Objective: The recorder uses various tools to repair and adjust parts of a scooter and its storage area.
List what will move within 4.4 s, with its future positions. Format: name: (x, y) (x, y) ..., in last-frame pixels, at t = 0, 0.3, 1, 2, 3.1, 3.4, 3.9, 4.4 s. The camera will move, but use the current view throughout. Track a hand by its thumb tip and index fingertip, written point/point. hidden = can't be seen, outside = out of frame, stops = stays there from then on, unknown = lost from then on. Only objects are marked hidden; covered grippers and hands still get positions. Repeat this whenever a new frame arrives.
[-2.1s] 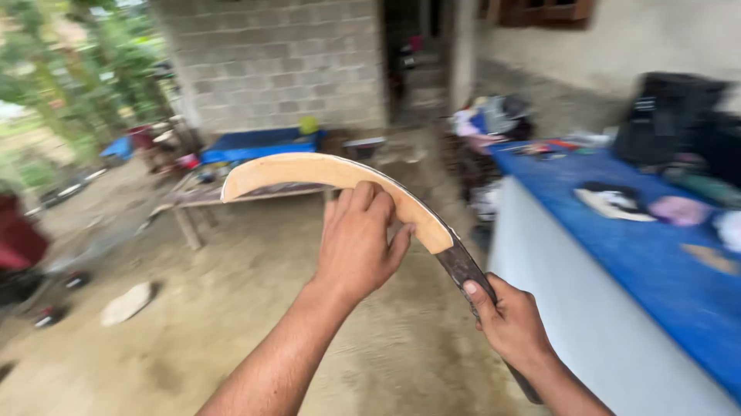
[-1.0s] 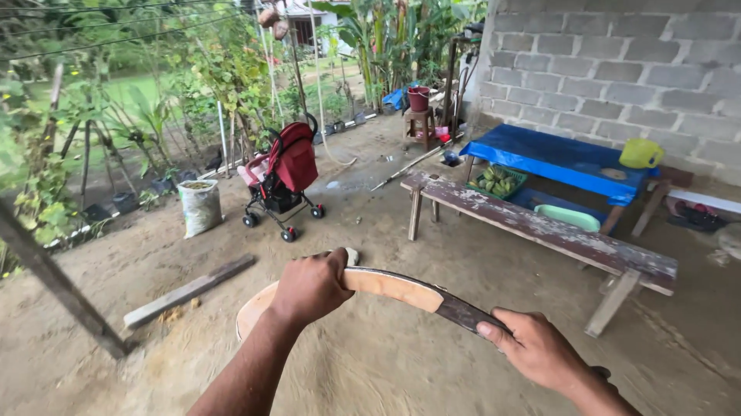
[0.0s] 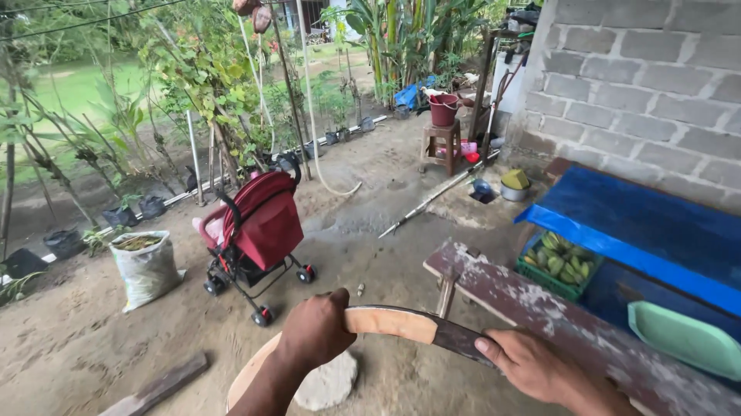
curved sickle with tan blade cover and dark handle: (411, 326) (401, 218) (401, 132) (406, 80) (424, 46) (435, 40) (459, 27) (497, 15)
left hand: (343, 323)/(339, 312) (368, 221)/(350, 207) (362, 115)/(357, 139) (384, 82)/(377, 84) (406, 48)/(403, 48) (418, 41)/(416, 40) (445, 28)/(445, 25) (488, 13)/(488, 10)
right hand: (481, 341)/(497, 355) (452, 237)/(460, 246) (434, 138)/(439, 143) (422, 83)/(426, 85) (438, 56)/(444, 52) (448, 48)/(454, 44) (466, 36)/(472, 34) (496, 29)/(503, 26)

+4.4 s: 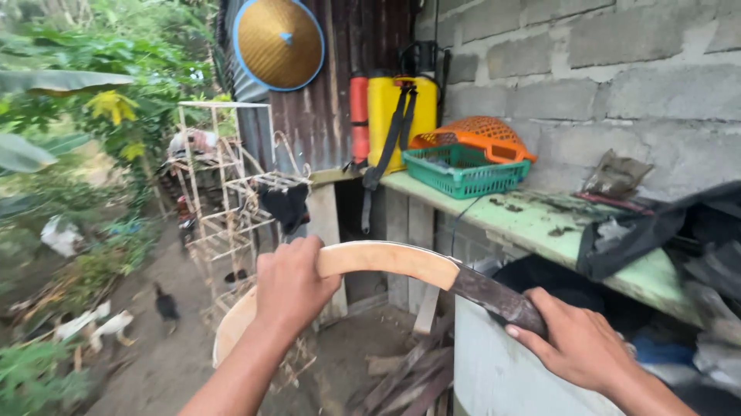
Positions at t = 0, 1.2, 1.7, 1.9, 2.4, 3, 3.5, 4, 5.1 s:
curved sickle with tan blade cover and dark handle: (426, 266) (384, 151) (343, 129) (337, 119) (327, 115) (339, 110) (334, 96) (326, 92) (324, 108)
left hand: (333, 268)/(319, 255) (368, 200)/(366, 195) (339, 181)/(323, 152) (323, 153)/(311, 143) (329, 105)/(312, 103) (268, 78)/(275, 75) (255, 57)/(268, 55) (244, 48)/(248, 51) (268, 70)/(251, 75)
right hand: (508, 334)/(524, 307) (384, 209)/(398, 210) (332, 163)/(353, 160) (316, 137)/(338, 132) (323, 111)/(322, 113) (331, 118)/(332, 100) (329, 100)/(335, 96) (317, 94)/(323, 85) (322, 112)/(325, 103)

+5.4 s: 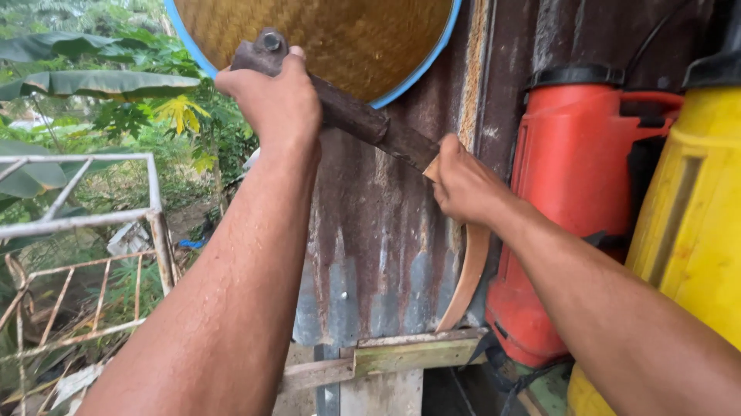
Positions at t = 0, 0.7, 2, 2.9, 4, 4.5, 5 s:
curved sickle with tan blade cover and dark handle: (447, 179) (626, 80) hidden hidden hidden hidden hidden
left hand: (291, 51)/(245, 64) outside unknown
right hand: (438, 186)/(449, 164) (564, 66)/(612, 3) unknown

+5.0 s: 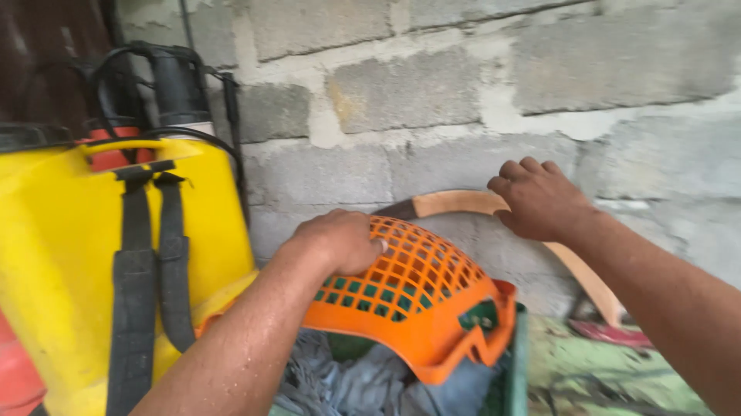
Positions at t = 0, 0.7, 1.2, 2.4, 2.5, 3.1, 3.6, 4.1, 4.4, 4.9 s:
orange plastic lattice basket: (394, 289) (355, 293) (355, 293) hidden hidden hidden hidden hidden hidden hidden
left hand: (382, 248)/(363, 238) outside/(474, 397) outside unknown
right hand: (503, 221)/(495, 188) outside unknown

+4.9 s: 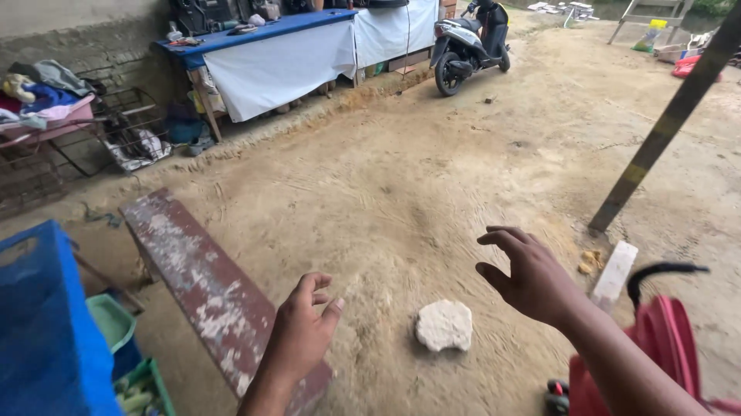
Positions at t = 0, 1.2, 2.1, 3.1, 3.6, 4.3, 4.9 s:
fluffy purple cloth: hidden (243, 27) (243, 27) (243, 27) (243, 27) (243, 45) (234, 33)
left hand: (341, 301)/(326, 279) (331, 77)/(324, 73) (298, 39)/(288, 34) (266, 14)/(257, 10) (246, 27)/(238, 23) (248, 51)/(242, 48) (235, 32)/(233, 34)
right hand: (478, 267)/(481, 240) (371, 60)/(372, 50) (329, 27)/(327, 19) (279, 5)/outside (249, 20)/(243, 14) (253, 50)/(245, 44) (243, 29)/(243, 33)

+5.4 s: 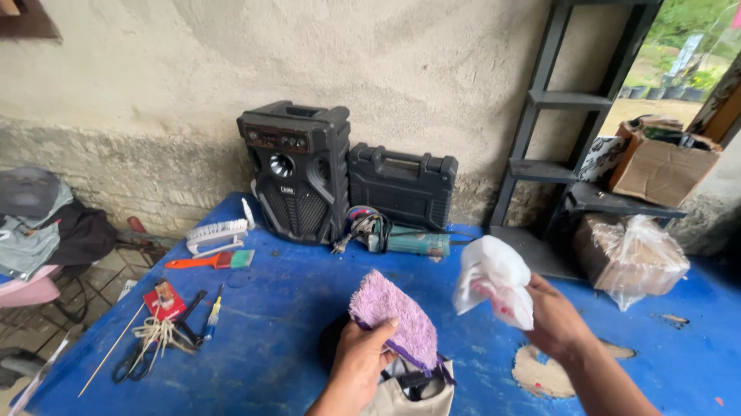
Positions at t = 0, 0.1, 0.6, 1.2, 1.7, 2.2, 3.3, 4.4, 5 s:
fluffy purple cloth: (396, 318) (405, 315) (497, 291) (525, 246) (528, 256) (526, 249) stops
white plastic bag with pink contents: (496, 281) (482, 293) (517, 270) (548, 232) (552, 233) (536, 228) stops
bundle of beige string: (159, 335) (159, 335) (159, 335) (159, 335) (159, 335) (159, 335) (205, 290) (632, 198) (595, 188)
left hand: (392, 321)/(390, 312) (400, 317)/(400, 308) (467, 308)/(468, 307) (441, 321)/(439, 320) (422, 317)/(419, 315) (343, 323)/(340, 318) (213, 285)/(215, 277) (448, 265)/(444, 246) (432, 265)/(424, 245)
right hand: (518, 282)/(503, 272) (500, 291)/(495, 274) (509, 292)/(519, 267) (524, 248)/(532, 234) (521, 252)/(531, 245) (424, 243)/(433, 224) (255, 314)/(260, 277) (630, 192)/(655, 194) (606, 205)/(613, 183)

